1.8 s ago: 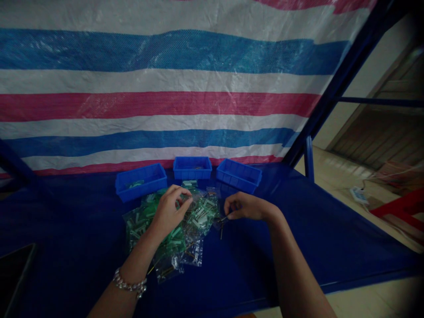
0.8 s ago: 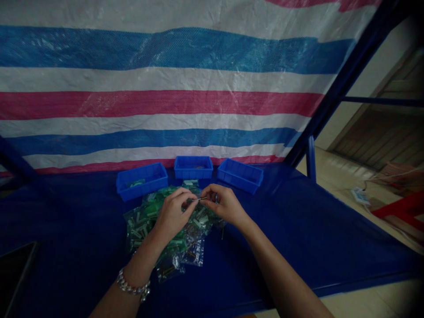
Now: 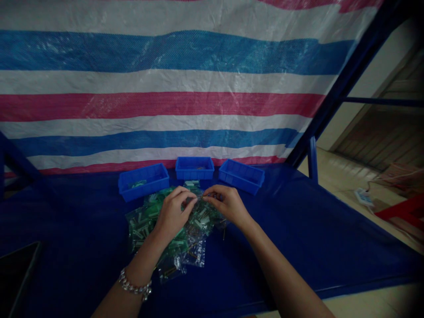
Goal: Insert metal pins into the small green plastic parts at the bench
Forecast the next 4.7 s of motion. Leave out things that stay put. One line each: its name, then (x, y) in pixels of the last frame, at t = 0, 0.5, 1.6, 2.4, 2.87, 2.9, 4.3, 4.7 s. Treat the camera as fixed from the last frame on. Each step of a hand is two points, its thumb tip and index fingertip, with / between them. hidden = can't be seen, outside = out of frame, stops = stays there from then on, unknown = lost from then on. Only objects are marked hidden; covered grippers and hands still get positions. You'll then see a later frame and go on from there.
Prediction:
metal pin: (201, 197) (201, 198) (200, 197) (200, 197) (241, 173) (241, 173) hidden hidden
small bag of green plastic parts: (206, 214) (206, 214) (206, 214) (206, 214) (206, 214) (206, 214) (198, 198) (197, 198)
right hand: (204, 199)/(203, 198) (205, 199)/(204, 198) (204, 200)/(202, 199) (203, 200)/(202, 198) (243, 176)/(242, 177) (247, 176)/(246, 177) (196, 207)/(195, 204) (197, 204)/(198, 208)

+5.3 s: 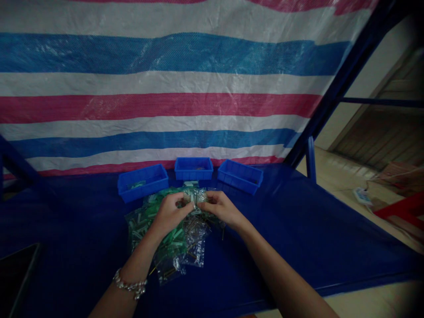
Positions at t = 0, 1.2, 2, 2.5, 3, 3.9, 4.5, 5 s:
small bag of green plastic parts: (195, 199) (195, 199) (196, 197) (195, 194) (194, 201) (192, 193) (191, 195) (139, 184)
left hand: (194, 203)/(194, 205) (192, 204)/(194, 201) (194, 202)/(197, 197) (191, 198)/(188, 200) (181, 192)/(191, 193) (192, 197)/(186, 183) (195, 202)/(193, 194) (145, 181)/(134, 180)
right hand: (197, 205)/(197, 206) (198, 204)/(199, 205) (198, 201)/(200, 205) (201, 198)/(199, 194) (204, 198)/(194, 194) (195, 202)/(197, 203) (195, 205)/(200, 205) (202, 194)/(201, 195)

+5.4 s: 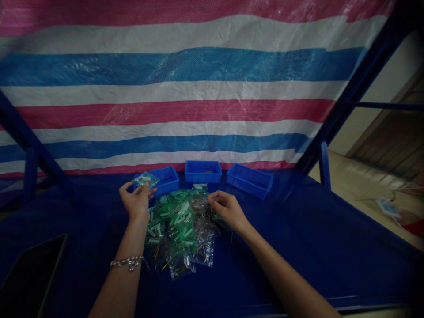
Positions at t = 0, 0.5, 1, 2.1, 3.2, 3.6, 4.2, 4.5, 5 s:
left hand: (149, 184)/(134, 182) (153, 187)/(141, 179) (178, 192)/(179, 186) (196, 201)/(196, 191) (200, 201)/(197, 189) (201, 202)/(199, 193) (202, 201)/(199, 202) (200, 198)/(197, 200) (198, 197)/(195, 198)
right hand: (209, 201)/(207, 202) (208, 204)/(205, 204) (207, 204)/(209, 209) (207, 201)/(208, 205) (204, 203)/(204, 208) (204, 203)/(206, 208) (203, 204)/(204, 207) (206, 201)/(205, 202) (213, 192)/(209, 203)

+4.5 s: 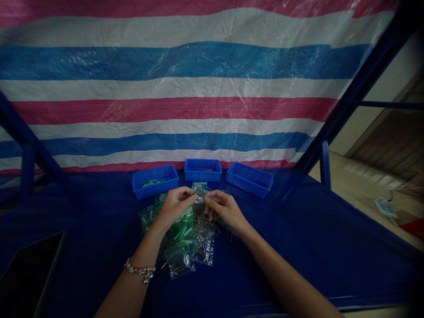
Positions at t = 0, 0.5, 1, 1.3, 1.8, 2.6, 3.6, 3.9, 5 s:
small clear bag of tiny metal parts: (201, 200) (202, 197) (199, 202) (202, 198) (203, 200) (201, 200) (202, 200) (202, 198) (205, 166)
left hand: (200, 196)/(197, 198) (197, 195)/(195, 197) (198, 198)/(199, 198) (195, 199)/(202, 197) (201, 203)/(200, 189) (200, 198)/(198, 202) (200, 198)/(199, 200) (199, 198)/(199, 196) (191, 194)/(191, 189)
right hand: (206, 200)/(205, 200) (213, 190)/(209, 202) (207, 200)/(206, 205) (210, 196)/(209, 199) (210, 196)/(207, 198) (203, 203)/(204, 207) (206, 200)/(206, 204) (207, 198)/(208, 202) (209, 170)/(209, 173)

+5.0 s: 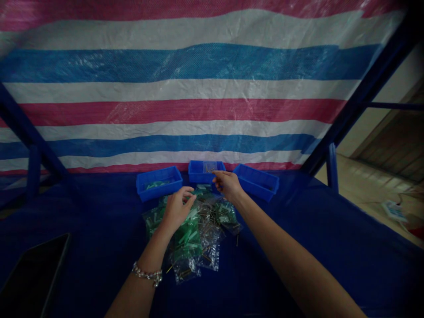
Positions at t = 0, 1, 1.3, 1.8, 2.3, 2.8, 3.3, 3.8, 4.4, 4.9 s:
metal pin: hidden hidden hidden (212, 214) (205, 205) (206, 204) (206, 197) stops
left hand: (196, 197)/(195, 191) (195, 200)/(200, 198) (196, 201)/(200, 198) (196, 201)/(200, 199) (203, 205)/(209, 202) (204, 204)/(206, 206) (201, 198)/(202, 197) stops
right hand: (213, 172)/(213, 175) (215, 210)/(216, 211) (215, 212)/(215, 212) (215, 214)/(215, 217) (208, 209)/(206, 211) (209, 209)/(207, 210) (209, 201)/(207, 201) stops

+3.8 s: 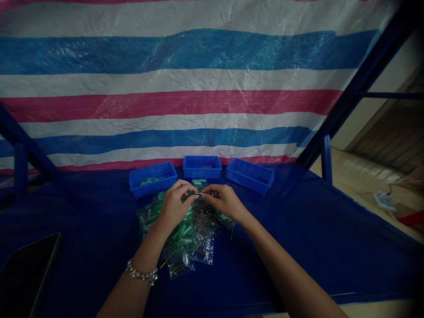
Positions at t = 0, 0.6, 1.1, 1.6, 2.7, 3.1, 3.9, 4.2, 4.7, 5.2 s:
left hand: (197, 195)/(198, 194) (195, 193)/(196, 193) (195, 193)/(196, 193) (194, 194)/(196, 193) (194, 194)/(194, 191) (199, 203)/(202, 200) (195, 201)/(199, 199) (193, 201)/(198, 199) (198, 205)/(203, 203) (201, 199)/(202, 200)
right hand: (203, 196)/(199, 196) (204, 195)/(202, 194) (204, 196)/(203, 195) (205, 196)/(203, 195) (207, 190)/(207, 189) (260, 169)/(261, 172) (215, 212)/(211, 213) (215, 211)/(210, 212) (218, 207)/(214, 210) (211, 205)/(208, 202)

